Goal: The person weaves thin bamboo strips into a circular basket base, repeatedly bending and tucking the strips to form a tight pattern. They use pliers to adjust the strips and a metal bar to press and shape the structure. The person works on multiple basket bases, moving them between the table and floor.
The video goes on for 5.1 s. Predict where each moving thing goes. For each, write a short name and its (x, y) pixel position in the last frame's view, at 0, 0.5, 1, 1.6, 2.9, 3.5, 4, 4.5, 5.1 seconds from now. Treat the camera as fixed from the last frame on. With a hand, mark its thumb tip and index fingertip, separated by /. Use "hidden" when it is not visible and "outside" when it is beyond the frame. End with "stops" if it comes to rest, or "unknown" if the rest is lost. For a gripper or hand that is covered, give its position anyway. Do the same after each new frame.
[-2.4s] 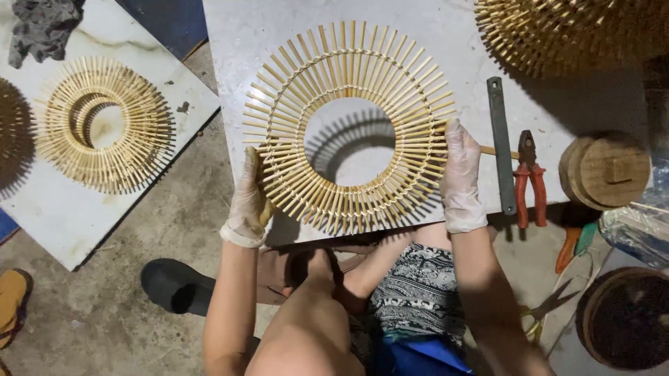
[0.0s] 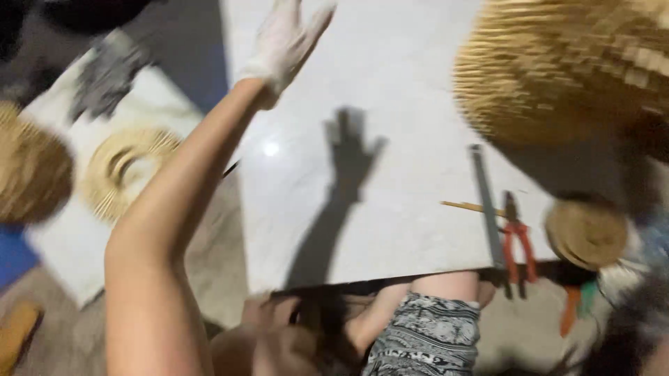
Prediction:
round woven bamboo ring with spokes: (134, 172) (141, 168) (118, 165) (327, 221) (348, 225) (346, 224) (356, 230) (350, 222) (352, 220)
left hand: (316, 49)/(292, 28) (210, 190)/(161, 171) (182, 164)/(145, 156) (264, 195)/(281, 193) (377, 253)/(358, 193) (370, 248)/(346, 193) (380, 282)/(391, 220) (383, 265)/(376, 199) (375, 254)/(363, 197)

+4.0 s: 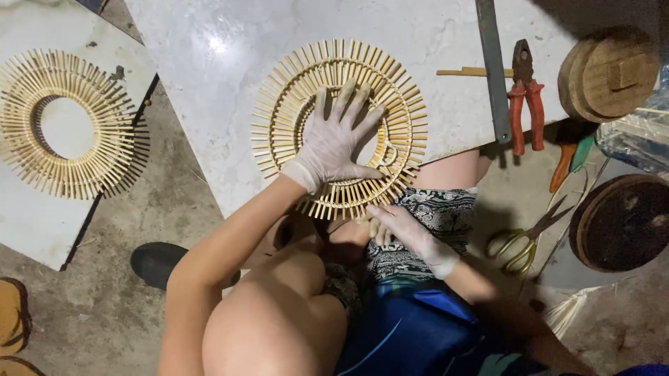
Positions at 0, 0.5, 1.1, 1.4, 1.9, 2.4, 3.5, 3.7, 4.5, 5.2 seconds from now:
round woven bamboo ring with spokes: (340, 129) (330, 123) (334, 121) (334, 125) (336, 127) (341, 112) (340, 111) (338, 120) (338, 118) (334, 130)
left hand: (378, 181)/(380, 104) (378, 161)/(357, 79) (366, 150)/(339, 80) (364, 150)/(316, 75) (336, 119)/(315, 76) (304, 135)/(289, 96) (384, 153)/(363, 73) (373, 139)/(347, 67) (215, 126)/(225, 120) (327, 95)/(295, 40)
right hand: (372, 211)/(363, 226) (389, 187)/(382, 201) (391, 183)/(391, 205) (387, 207)/(377, 219) (402, 166)/(407, 156) (326, 80)/(346, 61) (390, 178)/(380, 185) (389, 177)/(381, 173) (433, 75)/(430, 50) (303, 36)/(307, 34)

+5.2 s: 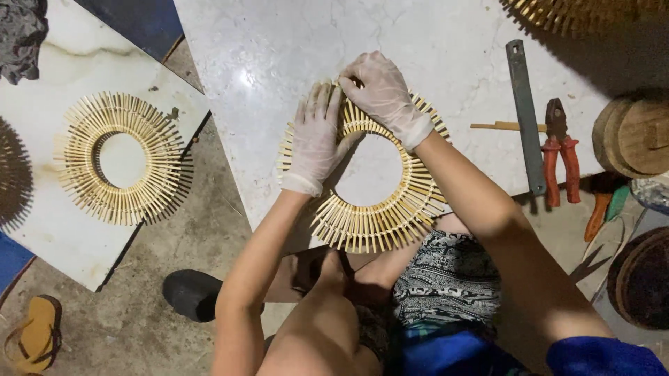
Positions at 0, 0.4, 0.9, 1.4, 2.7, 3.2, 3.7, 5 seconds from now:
round woven bamboo ring with spokes: (366, 167) (365, 166) (372, 165) (375, 160) (384, 168) (387, 173) stops
left hand: (361, 135)/(335, 85) (360, 134)/(337, 86) (365, 138)/(343, 82) (368, 134)/(349, 76) (380, 135)/(368, 81) (373, 143)/(355, 94) (375, 141)/(358, 93) (387, 141)/(380, 92)
right hand: (342, 81)/(347, 79) (357, 79)/(353, 76) (369, 77)/(366, 68) (413, 64)/(410, 53) (387, 76)/(384, 65) (391, 80)/(387, 68) (365, 88)/(366, 83) (389, 85)/(391, 85)

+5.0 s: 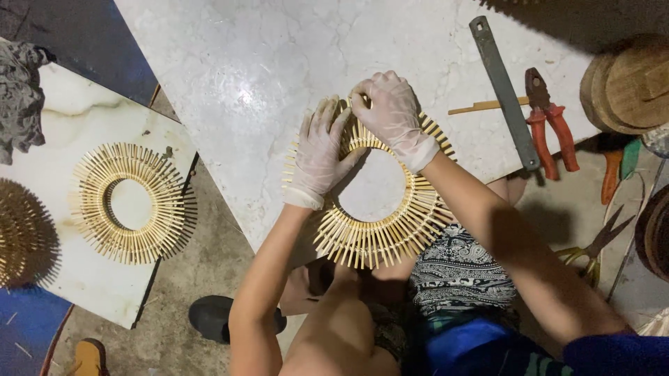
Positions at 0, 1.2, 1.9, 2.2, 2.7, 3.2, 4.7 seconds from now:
left hand: (364, 151)/(346, 106) (362, 152)/(347, 106) (348, 153)/(311, 115) (348, 157)/(305, 118) (350, 158)/(311, 113) (356, 153)/(330, 106) (356, 155)/(333, 111)
right hand: (355, 96)/(357, 96) (365, 104)/(358, 95) (319, 107)/(318, 103) (324, 111)/(319, 106) (339, 100)/(333, 94) (343, 102)/(342, 96) (340, 107)/(336, 98)

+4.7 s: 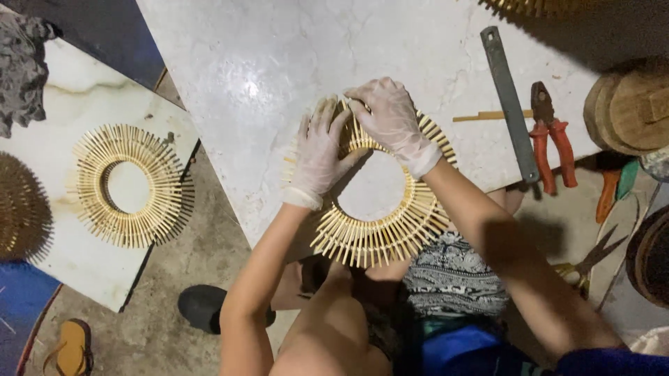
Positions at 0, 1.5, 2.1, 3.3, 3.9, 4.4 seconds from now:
left hand: (363, 152)/(344, 107) (361, 147)/(333, 102) (362, 146)/(348, 101) (371, 150)/(355, 96) (369, 151)/(349, 104) (363, 152)/(334, 107)
right hand: (352, 104)/(348, 95) (343, 99)/(341, 92) (354, 95)/(355, 88) (368, 100)/(365, 87) (369, 97)/(367, 85) (340, 107)/(340, 102)

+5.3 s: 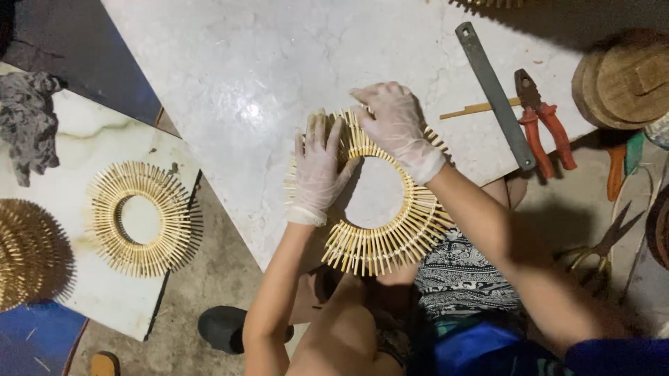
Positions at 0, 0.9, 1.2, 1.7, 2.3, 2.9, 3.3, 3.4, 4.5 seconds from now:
round woven bamboo ring with spokes: (371, 191) (377, 187) (379, 185) (383, 188) (383, 185) (383, 184) (381, 178) (381, 178) (336, 179)
left hand: (359, 158)/(337, 115) (368, 154)/(342, 110) (359, 162)/(321, 123) (371, 156)/(351, 111) (389, 156)/(380, 106) (393, 156)/(387, 109) (408, 219)/(403, 186) (411, 226)/(407, 192) (357, 196)/(317, 151)
right hand: (354, 109)/(350, 97) (360, 108)/(348, 102) (378, 86)/(368, 73) (376, 97)/(373, 89) (398, 106)/(396, 96) (410, 111)/(412, 101) (454, 144)/(455, 154) (451, 153)/(452, 162) (412, 257)/(424, 270)

